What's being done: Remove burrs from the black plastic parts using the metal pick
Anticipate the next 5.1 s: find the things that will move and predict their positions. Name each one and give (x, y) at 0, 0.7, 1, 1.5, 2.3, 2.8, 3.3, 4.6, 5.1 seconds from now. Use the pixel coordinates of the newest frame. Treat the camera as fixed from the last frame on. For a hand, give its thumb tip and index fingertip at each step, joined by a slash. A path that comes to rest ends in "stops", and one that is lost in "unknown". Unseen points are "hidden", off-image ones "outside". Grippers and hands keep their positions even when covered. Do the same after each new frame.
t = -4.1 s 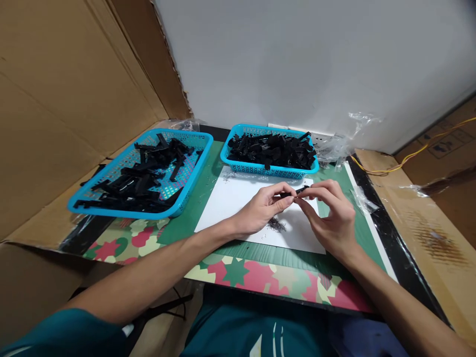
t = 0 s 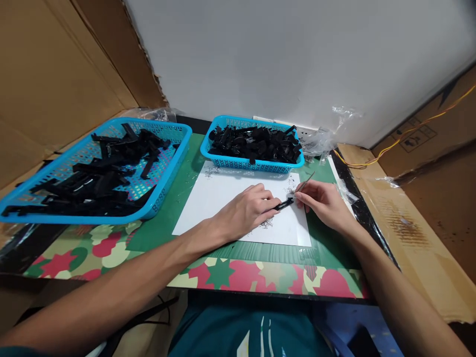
black plastic part: (283, 204) (285, 206) (284, 205) (284, 207) (285, 195) (288, 193) (290, 195) (280, 205) (271, 206)
thin metal pick: (306, 181) (303, 186) (305, 186) (303, 186) (299, 212) (301, 226) (300, 222) (283, 197) (290, 189)
left hand: (278, 213)/(281, 207) (280, 214)/(279, 214) (280, 215)/(279, 212) (281, 216)/(282, 212) (279, 208)/(285, 201) (275, 203)/(282, 199) (275, 209)/(281, 208) stops
right hand: (295, 193)/(297, 198) (295, 199)/(299, 208) (294, 196)/(296, 204) (295, 197)/(293, 201) (293, 207)/(286, 209) (291, 211)/(289, 217) (287, 215)/(289, 221) (293, 204)/(294, 209) (283, 201)/(282, 207)

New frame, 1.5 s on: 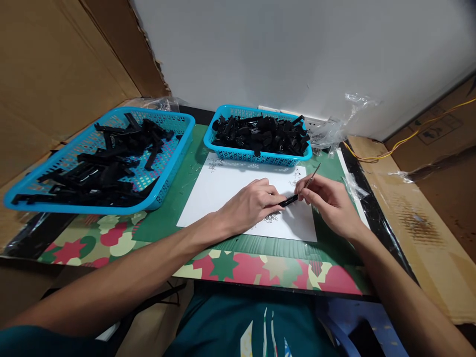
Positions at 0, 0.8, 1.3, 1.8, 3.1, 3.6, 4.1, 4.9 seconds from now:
black plastic part: (289, 200) (291, 188) (294, 186) (296, 188) (284, 198) (275, 200) stops
thin metal pick: (309, 178) (304, 206) (307, 220) (306, 217) (288, 190) (295, 182) (294, 183) (293, 186)
left hand: (285, 209)/(287, 205) (283, 201)/(290, 194) (280, 196)/(288, 192) (279, 203)/(286, 202) (276, 203)/(278, 202) (279, 203)/(278, 202) (281, 204)/(277, 204) (278, 202)/(276, 200)
right hand: (301, 190)/(298, 195) (298, 201)/(291, 203) (296, 205)/(294, 211) (292, 208)/(294, 215) (298, 198)/(298, 202) (288, 194)/(287, 200) (288, 196)/(287, 205) (287, 195)/(284, 202)

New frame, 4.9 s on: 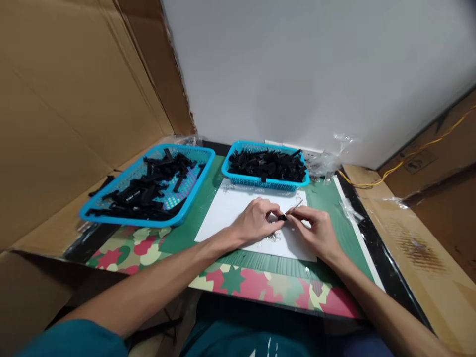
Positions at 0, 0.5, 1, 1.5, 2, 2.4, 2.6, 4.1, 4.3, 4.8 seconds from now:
black plastic part: (280, 217) (252, 158) hidden hidden hidden hidden hidden hidden hidden hidden
black plastic part: hidden hidden hidden hidden (165, 147) (190, 139) (269, 177) (269, 189) (272, 191) (275, 195)
thin metal pick: (295, 207) (323, 195) (312, 211) (352, 191) (325, 212) (325, 206) (316, 207) (323, 205) stops
left hand: (283, 221)/(282, 219) (260, 160)/(259, 153) (235, 146)/(232, 147) (180, 162)/(178, 151) (164, 138)/(158, 138) (216, 135)/(204, 135) (269, 172)/(264, 174) (277, 198)/(279, 204) (280, 204)/(279, 209) (282, 202)/(278, 209)
right hand: (290, 214)/(289, 221) (309, 199)/(309, 208) (310, 203)/(310, 208) (331, 193)/(331, 200) (324, 213)/(321, 214) (322, 208)/(320, 208) (303, 209)/(299, 211) (280, 210)/(281, 215) (281, 206)/(282, 211) (284, 202)/(282, 206)

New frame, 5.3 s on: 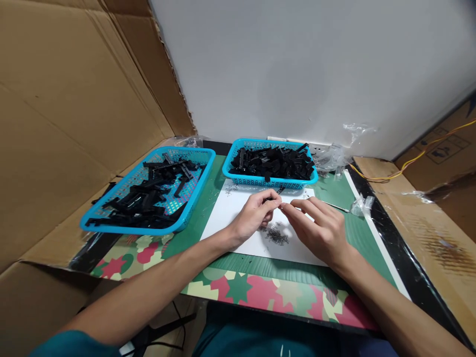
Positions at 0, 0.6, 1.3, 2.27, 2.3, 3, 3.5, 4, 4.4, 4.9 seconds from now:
black plastic part: (274, 198) (282, 192) (289, 203) (291, 206) (291, 206) (290, 203) (289, 204) (291, 206) (293, 203) (292, 202)
left hand: (284, 200)/(277, 208) (285, 208)/(283, 193) (279, 216)/(295, 189) (279, 220)/(297, 198) (279, 220)/(298, 199) (279, 216)/(296, 194) (280, 219)/(296, 194) (279, 219)/(297, 196) (275, 218)/(299, 197) (281, 216)/(299, 195)
right hand: (291, 211)/(283, 208) (299, 208)/(294, 210) (295, 217)/(288, 220) (294, 217)/(288, 220) (293, 217)/(288, 220) (298, 218)/(292, 221) (296, 219)/(290, 222) (293, 218)/(291, 222) (301, 211)/(299, 206) (297, 219)/(289, 219)

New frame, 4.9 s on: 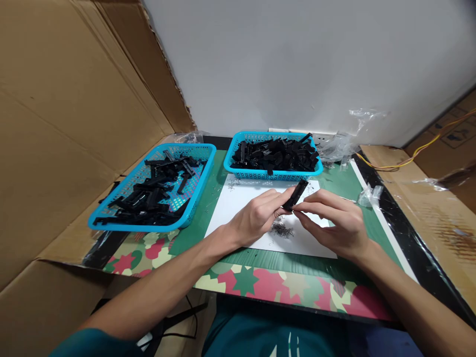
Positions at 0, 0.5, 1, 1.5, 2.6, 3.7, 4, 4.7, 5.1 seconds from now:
black plastic part: (295, 194) (295, 196) (295, 193) (297, 200) (287, 196) (285, 186) (285, 186) (293, 196) (293, 196)
left hand: (284, 208)/(303, 186) (284, 209)/(302, 186) (283, 207)/(300, 187) (292, 209)/(297, 195) (282, 204)/(289, 196) (290, 197)/(288, 197) (290, 198)/(291, 197) (300, 208)/(299, 206) (302, 211)/(299, 208)
right hand: (301, 211)/(293, 211) (299, 212)/(295, 219) (301, 209)/(293, 206) (308, 197)/(302, 198) (318, 190)/(314, 190) (313, 198)/(309, 201) (313, 194)/(310, 197) (303, 212)/(313, 205) (303, 211)/(314, 207)

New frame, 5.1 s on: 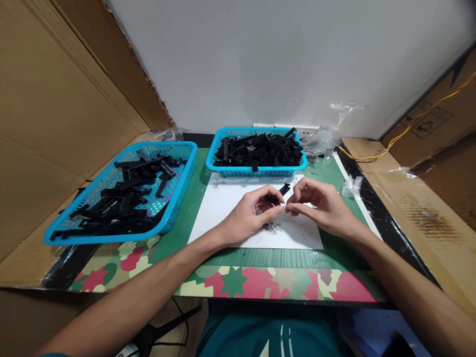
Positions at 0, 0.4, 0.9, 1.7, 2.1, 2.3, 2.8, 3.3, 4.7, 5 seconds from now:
black plastic part: (278, 193) (276, 190) (275, 189) (284, 209) (285, 211) (284, 211) (281, 206) (280, 200) (284, 198) (286, 194)
left hand: (287, 208)/(285, 205) (281, 200)/(279, 204) (280, 198)/(280, 196) (284, 220)/(286, 213) (287, 224)/(286, 217) (286, 221)/(282, 221) (282, 212)/(288, 206) (283, 208)/(280, 202) (285, 206)/(289, 205) (280, 209)/(286, 205)
right hand: (288, 209)/(299, 203) (284, 205)/(285, 204) (282, 201)/(284, 203) (298, 211)/(299, 214) (296, 207)/(298, 214) (297, 207)/(299, 214) (302, 218)/(305, 221) (304, 233)/(305, 238) (292, 205)/(290, 208) (297, 205)/(292, 207)

